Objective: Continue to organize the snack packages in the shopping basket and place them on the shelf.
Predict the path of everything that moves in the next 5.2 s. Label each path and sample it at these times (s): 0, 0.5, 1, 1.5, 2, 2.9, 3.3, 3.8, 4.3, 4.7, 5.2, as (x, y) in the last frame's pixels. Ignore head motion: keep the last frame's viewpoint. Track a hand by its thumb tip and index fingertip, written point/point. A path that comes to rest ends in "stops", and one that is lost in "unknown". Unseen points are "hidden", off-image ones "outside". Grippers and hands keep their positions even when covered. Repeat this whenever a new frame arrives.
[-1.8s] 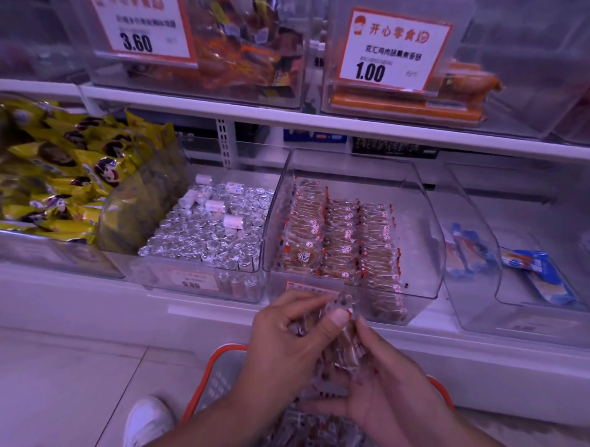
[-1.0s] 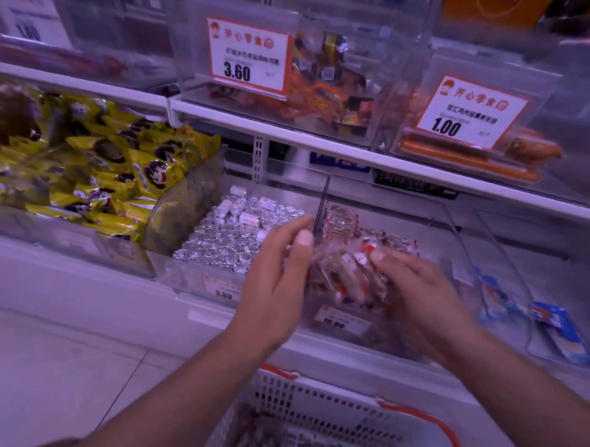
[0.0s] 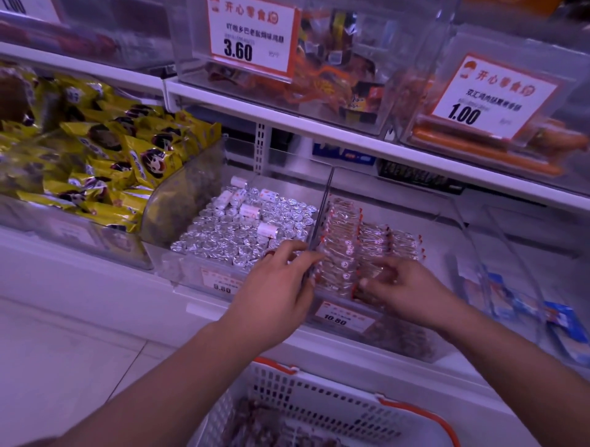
bunch of clear-wrapped snack packs: hidden hidden outside outside outside (343, 442) (395, 446) (392, 384) (376, 406) (375, 380) (353, 392)
left hand: (310, 278)/(324, 254) (288, 307)/(303, 299) outside outside outside (317, 414)/(320, 412) (401, 426)/(382, 413) (403, 413)/(402, 385) (366, 443)/(384, 412) (360, 397)/(370, 382) (337, 384)/(347, 382)
right hand: (358, 282)/(363, 270) (392, 286)/(383, 279) outside outside outside (359, 436)/(353, 425) (385, 433)/(381, 406) (390, 365)/(391, 351) (373, 408)/(369, 350) (380, 374)/(389, 359) (356, 406)/(351, 371)

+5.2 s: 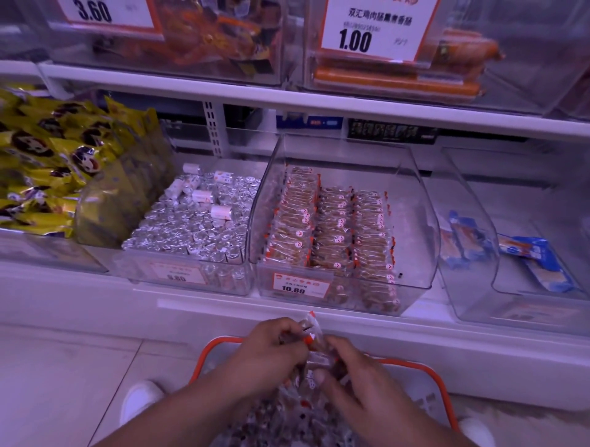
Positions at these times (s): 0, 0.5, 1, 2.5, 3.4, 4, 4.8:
bunch of clear-wrapped snack packs: (309, 358) (311, 346) (216, 273) (206, 254) (209, 251) stops
left hand: (300, 352)/(311, 348) (314, 357)/(323, 340) (219, 259)/(231, 243) (200, 232)/(207, 216) (199, 231)/(208, 214) (201, 232)/(209, 215) (208, 228)/(213, 214)
right hand: (313, 370)/(310, 338) (311, 354)/(304, 326) (302, 245)/(304, 235) (292, 253)/(280, 214) (303, 254)/(301, 244) (285, 257)/(292, 248) (268, 251)/(273, 216)

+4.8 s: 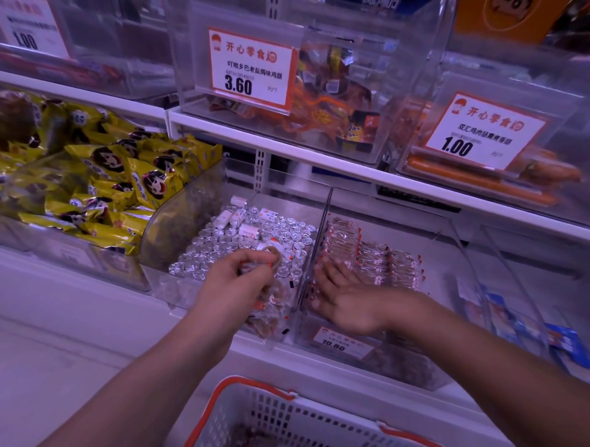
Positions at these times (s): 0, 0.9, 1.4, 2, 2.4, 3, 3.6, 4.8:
bunch of clear-wrapped snack packs: (271, 295) (281, 298) (281, 294) (324, 293) (347, 293) (327, 283) (301, 305) (329, 283)
left hand: (269, 271)/(277, 259) (279, 277)/(289, 263) (279, 275)/(289, 260) (310, 270)/(321, 260) (288, 246)/(303, 241) (318, 255)/(324, 248) (262, 237)/(302, 255) (295, 253)/(315, 263)
right hand: (312, 299)/(317, 263) (320, 297)/(347, 257) (317, 293)/(319, 263) (320, 297)/(333, 258) (362, 294)/(359, 262) (332, 278)/(348, 245) (313, 290)/(299, 303) (346, 278)/(325, 274)

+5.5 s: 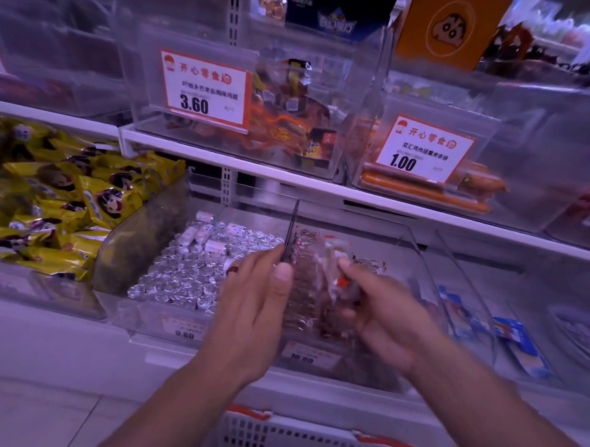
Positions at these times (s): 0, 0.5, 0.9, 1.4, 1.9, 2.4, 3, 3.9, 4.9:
bunch of clear-wrapped snack packs: (336, 281) (340, 253) (338, 252) (336, 253) (344, 255) stops
bunch of clear-wrapped snack packs: hidden hidden hidden hidden hidden hidden outside outside (361, 441)
left hand: (283, 265)/(292, 245) (290, 294)/(285, 266) (291, 295)/(286, 264) (291, 295)/(284, 262) (268, 308)/(275, 274) outside outside outside (375, 431)/(375, 407)
right hand: (334, 264)/(318, 271) (346, 260)/(345, 236) (341, 269)/(351, 237) (343, 268)/(339, 239) (374, 263)/(377, 235) outside outside outside (375, 391)/(352, 396)

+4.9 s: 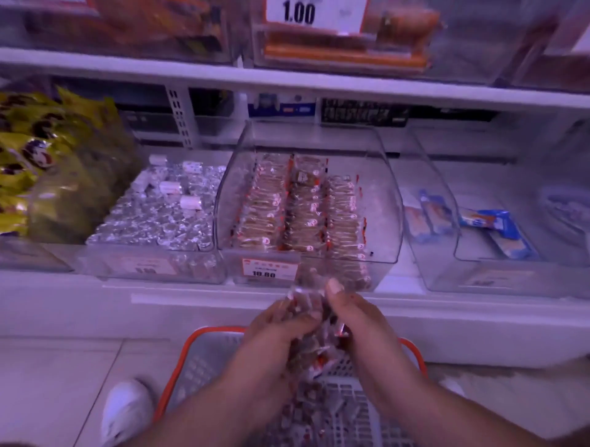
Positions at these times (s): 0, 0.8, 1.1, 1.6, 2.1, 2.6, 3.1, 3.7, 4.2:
bunch of clear-wrapped snack packs: (313, 332) (307, 327) (299, 314) (302, 322) (303, 315) (308, 314) (313, 307) (311, 304) (208, 225)
left hand: (327, 322)/(330, 304) (308, 295)/(325, 303) (296, 288)/(322, 294) (296, 298)/(306, 291) (280, 288)/(287, 274) (301, 334)/(296, 276) (295, 325)/(302, 278) (312, 337)/(306, 258) (204, 197)/(201, 183)
right hand: (318, 286)/(309, 297) (303, 318)/(316, 306) (312, 288)/(319, 290) (324, 273)/(305, 297) (307, 291)/(293, 303) (311, 297)/(292, 303) (331, 284)/(309, 294) (320, 289)/(305, 282) (308, 167)/(317, 165)

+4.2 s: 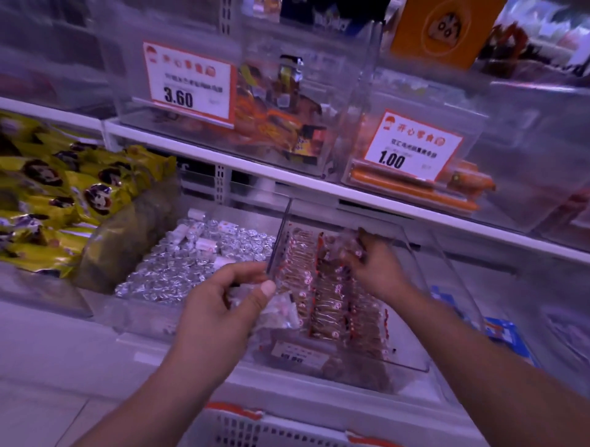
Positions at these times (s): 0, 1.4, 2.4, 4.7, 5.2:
bunch of clear-wrapped snack packs: (267, 309) (281, 312) (290, 328) hidden hidden
left hand: (272, 284)/(265, 265) (284, 283)/(287, 273) (272, 282)/(284, 257) outside outside
right hand: (343, 254)/(351, 254) (269, 324)/(273, 280) (278, 328)/(267, 317) outside outside

